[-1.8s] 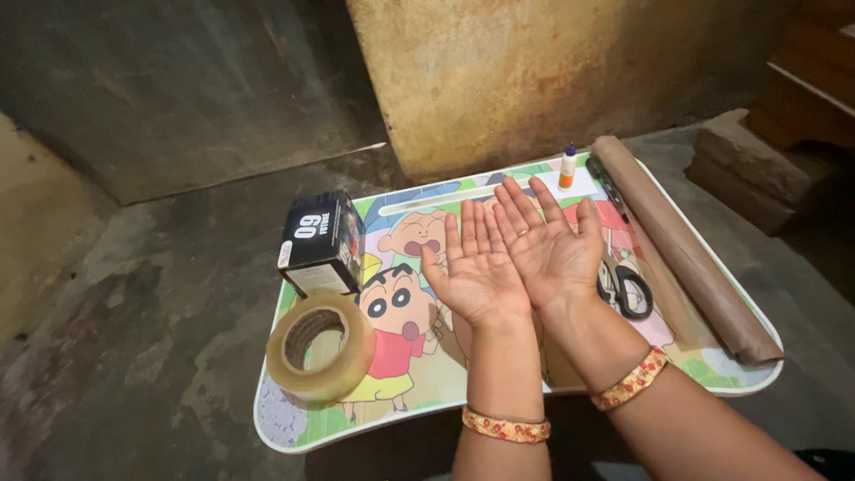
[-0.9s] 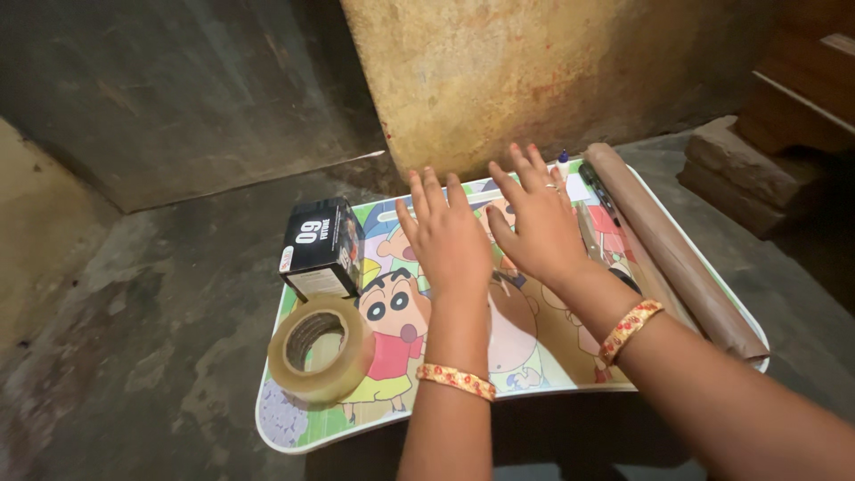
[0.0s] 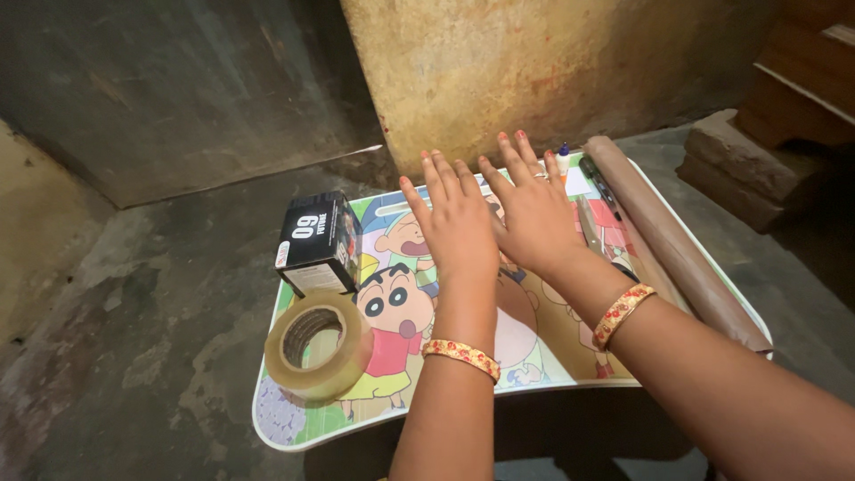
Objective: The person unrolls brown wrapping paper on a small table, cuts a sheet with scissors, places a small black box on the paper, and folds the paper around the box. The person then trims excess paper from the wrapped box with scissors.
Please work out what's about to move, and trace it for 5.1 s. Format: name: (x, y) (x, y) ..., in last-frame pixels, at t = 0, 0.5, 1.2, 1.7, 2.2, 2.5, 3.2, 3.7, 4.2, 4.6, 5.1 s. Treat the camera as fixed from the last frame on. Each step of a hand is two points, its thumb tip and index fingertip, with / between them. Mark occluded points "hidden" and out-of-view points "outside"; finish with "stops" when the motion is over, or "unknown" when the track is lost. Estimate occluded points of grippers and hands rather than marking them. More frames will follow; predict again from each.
brown wrapping paper roll: (668, 240) (668, 240) (668, 240) (668, 240) (680, 225) (663, 227) (670, 253) (653, 227) (591, 252) (540, 283) (534, 275)
left hand: (473, 201)/(453, 162) (437, 181)/(447, 168) (503, 184)/(499, 174) (609, 224)/(596, 207) (576, 204)/(568, 188) (599, 231)/(595, 211) (632, 218)/(624, 215) (631, 186)/(614, 199) (551, 231)/(547, 224) (519, 264)/(499, 246) (527, 258)/(503, 238)
right hand: (485, 211)/(484, 160) (526, 161)/(505, 159) (512, 190)/(498, 178) (612, 219)/(614, 191) (587, 205)/(586, 184) (605, 209)/(610, 187) (632, 213)/(661, 181) (646, 175)/(632, 169) (569, 229)/(602, 174) (521, 259)/(530, 206) (541, 253)/(524, 223)

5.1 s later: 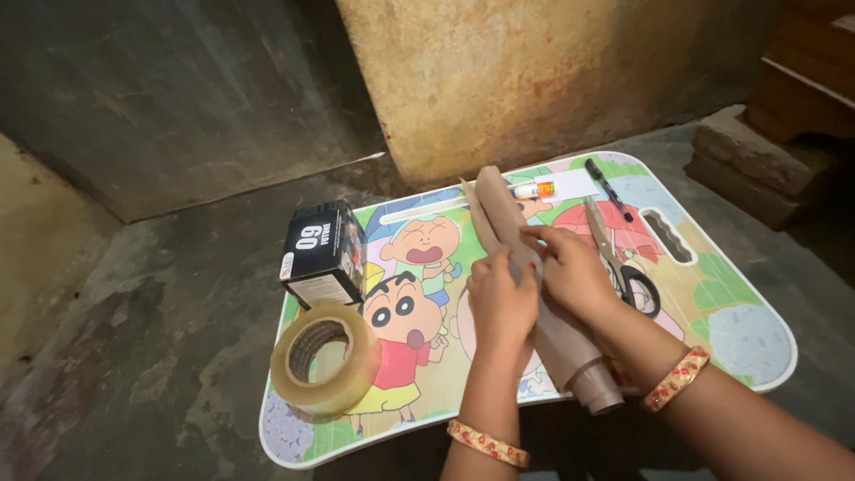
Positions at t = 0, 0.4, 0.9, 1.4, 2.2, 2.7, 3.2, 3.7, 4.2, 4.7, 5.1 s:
brown wrapping paper roll: (537, 283) (537, 281) (511, 277) (492, 282) (469, 279) stops
small glue bottle with blue cap: (533, 191) (533, 191) (533, 191) (533, 191) (533, 191) (533, 191) (552, 194) (570, 178) (569, 173) (611, 164) (630, 156)
black pen: (608, 188) (608, 188) (608, 188) (608, 188) (608, 188) (608, 188) (608, 188) (608, 188) (635, 152) (647, 155) (654, 170)
small white paper slip: (568, 184) (568, 184) (568, 184) (568, 184) (568, 184) (568, 184) (572, 175) (591, 171) (602, 173) (628, 173) (636, 167)
left hand: (530, 266)/(506, 246) (508, 263)/(504, 258) (444, 273)/(448, 268) (439, 268)/(440, 250) (513, 235)/(502, 229) (536, 208)/(533, 186) (544, 206)/(538, 192) (565, 182)/(557, 173) (569, 188)/(559, 182) (596, 187)/(589, 178) (626, 176)/(616, 179)
right hand: (544, 260)/(527, 231) (541, 266)/(525, 241) (545, 275)/(552, 234) (507, 296)/(492, 259) (531, 257)/(542, 247) (571, 186)/(569, 169) (581, 198)/(567, 179) (587, 189)/(580, 180) (615, 191)/(620, 172) (633, 187)/(638, 169) (635, 182)/(644, 174)

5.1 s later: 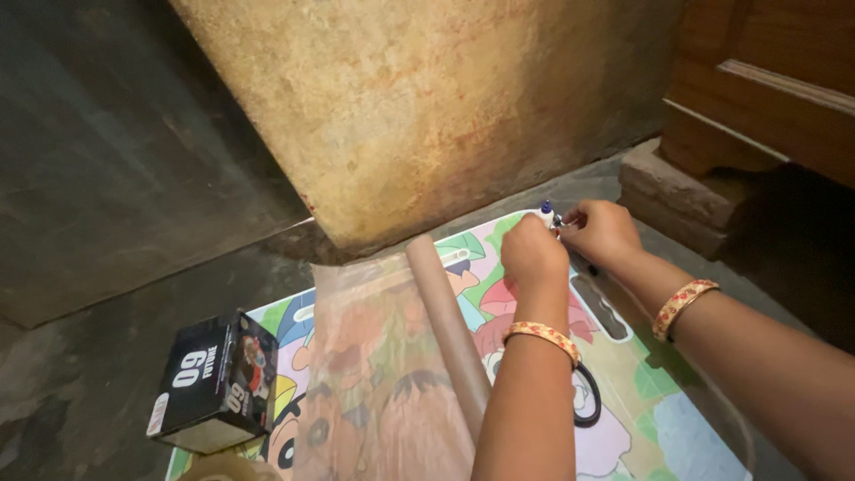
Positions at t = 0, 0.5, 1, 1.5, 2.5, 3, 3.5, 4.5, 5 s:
brown wrapping paper roll: (390, 363) (390, 363) (390, 363) (390, 363) (415, 354) (425, 352) stops
black-handled scissors: (583, 381) (583, 381) (583, 381) (576, 348) (573, 339) (573, 339) (570, 317) (500, 356) (453, 339)
small white paper slip: (551, 234) (559, 223) (531, 245) stops
left hand: (551, 232)/(542, 235) (551, 233)/(527, 227) (546, 307)/(509, 281) (544, 291)/(540, 271) (418, 365)/(390, 336) (427, 365)/(391, 336) (484, 356)/(453, 315) (496, 357)/(470, 327) (441, 329)/(460, 314)
right hand: (562, 233)/(571, 223) (568, 232)/(571, 219) (556, 251)/(560, 236) (542, 276)/(555, 268) (477, 372)/(466, 340) (511, 327)/(508, 314) (568, 348)/(558, 313) (511, 330)/(521, 317) (497, 321)/(499, 324)

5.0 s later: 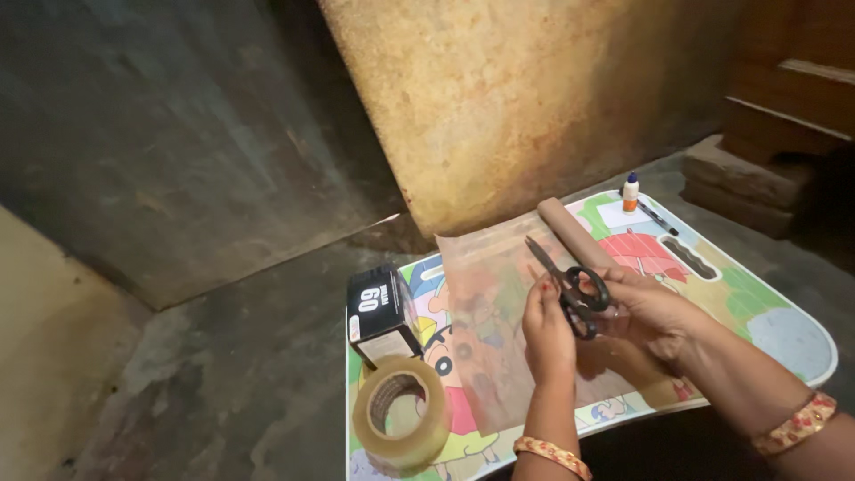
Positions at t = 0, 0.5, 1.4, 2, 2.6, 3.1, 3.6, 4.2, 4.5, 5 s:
brown wrapping paper roll: (514, 307) (514, 307) (514, 307) (514, 307) (542, 311) (537, 310) (535, 310) stops
black-handled scissors: (568, 286) (556, 296) (539, 357) (519, 386) (525, 430) (513, 466) (513, 462) (519, 370) (518, 337) (566, 304)
left hand: (546, 287)/(558, 278) (549, 292)/(533, 283) (519, 331)/(522, 330) (465, 376)/(463, 370) (455, 377)/(445, 368) (464, 399)/(464, 396) (461, 383)/(458, 384) (459, 379)/(453, 372) (453, 377)/(450, 367) (462, 378)/(460, 353)
right hand: (595, 280)/(593, 285) (606, 281)/(594, 275) (543, 380)/(539, 367) (519, 411)/(519, 389) (525, 428)/(524, 434) (518, 471)/(530, 476) (512, 467)/(527, 479) (526, 389)/(525, 372) (520, 361)/(533, 328) (563, 326)/(574, 286)

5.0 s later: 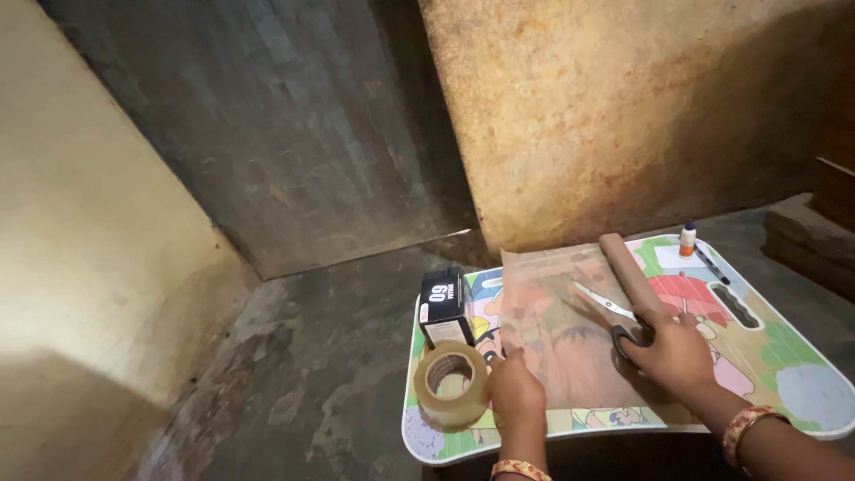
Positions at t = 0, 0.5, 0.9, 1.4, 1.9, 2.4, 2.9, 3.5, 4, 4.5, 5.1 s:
brown wrapping paper roll: (588, 318) (579, 301) (583, 296) (588, 294) (587, 295) (592, 301) (585, 297) stops
black-handled scissors: (621, 318) (607, 299) (596, 294) (566, 362) (565, 382) (562, 392) (564, 402) (561, 406) (545, 396) (539, 390) (539, 389)
left hand: (517, 371)/(517, 350) (519, 360)/(518, 347) (520, 356)/(517, 347) (525, 357)/(507, 345) (528, 352)/(532, 353) (530, 357)/(534, 355) (517, 346)/(520, 352) (514, 343)/(519, 345) (516, 351)/(518, 357) (522, 347)/(518, 356) (522, 345)/(519, 355)
right hand: (618, 341)/(633, 307) (618, 323)/(629, 290) (600, 322)/(618, 295) (561, 363)/(561, 376) (562, 383)/(568, 398) (557, 392)/(560, 410) (565, 405)/(568, 425) (563, 407)/(559, 443) (544, 399)/(544, 418) (537, 395)/(540, 410) (538, 390)/(545, 409)

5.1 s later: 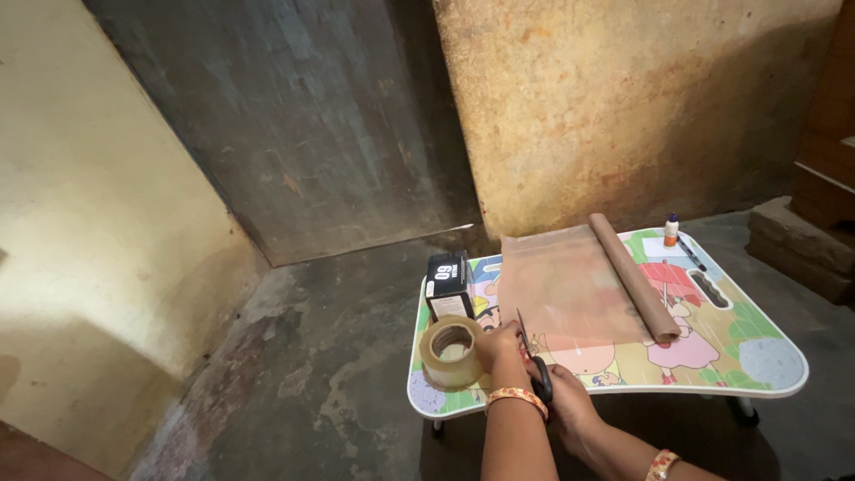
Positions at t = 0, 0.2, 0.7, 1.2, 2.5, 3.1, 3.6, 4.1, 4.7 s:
black-handled scissors: (530, 358) (529, 357) (535, 341) (532, 327) (534, 315) (529, 306) stops
left hand: (517, 324)/(514, 333) (518, 323)/(514, 332) (521, 324)/(523, 327) (517, 329)/(519, 331) (520, 309)/(527, 323) (517, 316)/(524, 322) (520, 301)/(505, 303) (510, 303)/(520, 317) (508, 305)/(518, 317)
right hand: (529, 358)/(535, 377) (531, 362)/(535, 379) (532, 340)/(534, 361) (528, 325)/(527, 345) (531, 315)/(531, 331) (527, 307)/(526, 324) stops

